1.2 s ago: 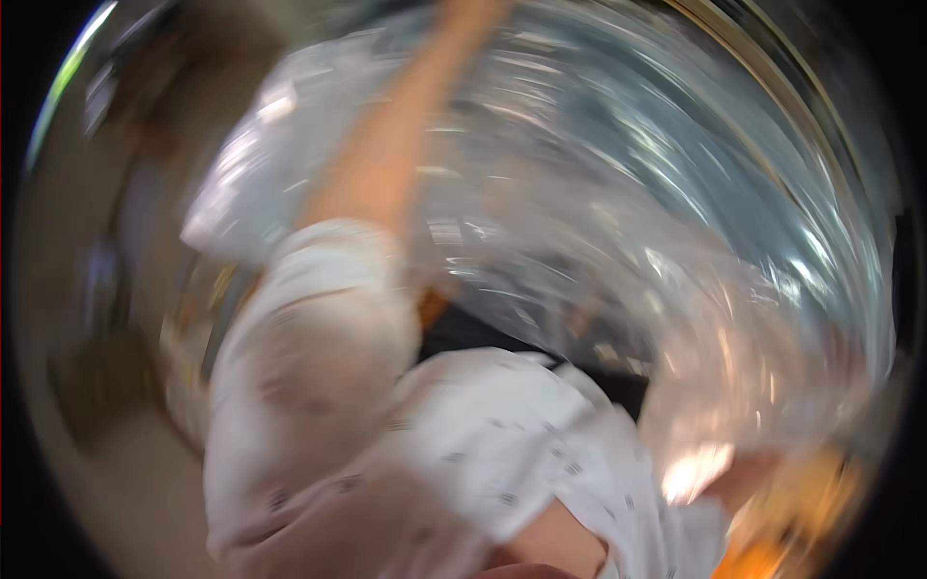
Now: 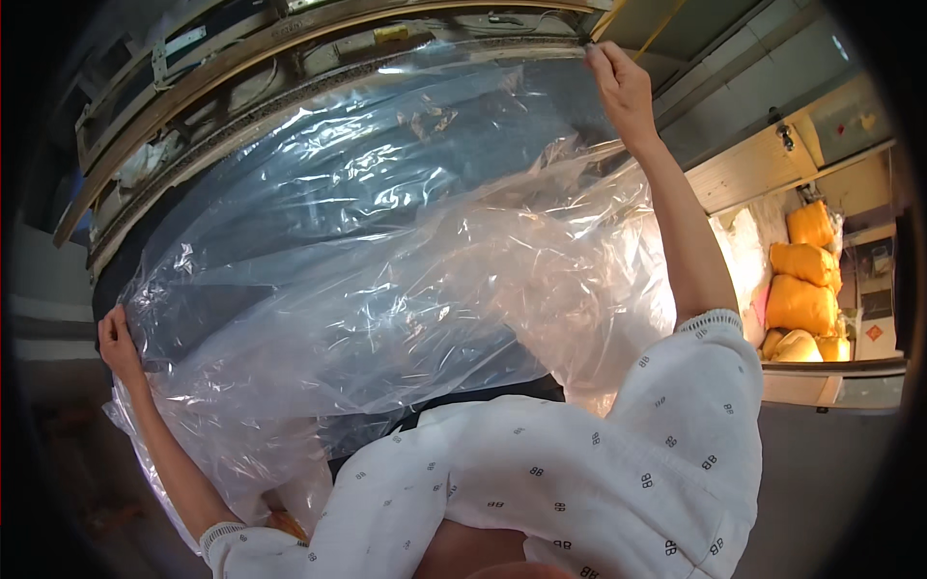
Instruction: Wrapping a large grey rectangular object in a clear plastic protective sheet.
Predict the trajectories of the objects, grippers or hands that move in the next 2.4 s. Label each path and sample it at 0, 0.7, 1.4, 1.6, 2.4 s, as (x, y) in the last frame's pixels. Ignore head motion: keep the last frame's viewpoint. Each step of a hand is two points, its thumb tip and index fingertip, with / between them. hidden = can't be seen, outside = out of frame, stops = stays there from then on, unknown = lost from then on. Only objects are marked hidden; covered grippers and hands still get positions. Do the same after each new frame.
clear plastic sheet: (398, 261) (361, 288) (363, 292) (354, 287) (372, 233)
left hand: (117, 305)/(116, 305) (77, 390)/(77, 383) (71, 423)/(67, 411) (79, 296)/(77, 295) (98, 245)/(102, 239)
right hand: (584, 62)/(581, 66) (463, 133)/(470, 107) (513, 10)/(508, 11) (537, 25)/(542, 24) (545, 31)/(557, 38)

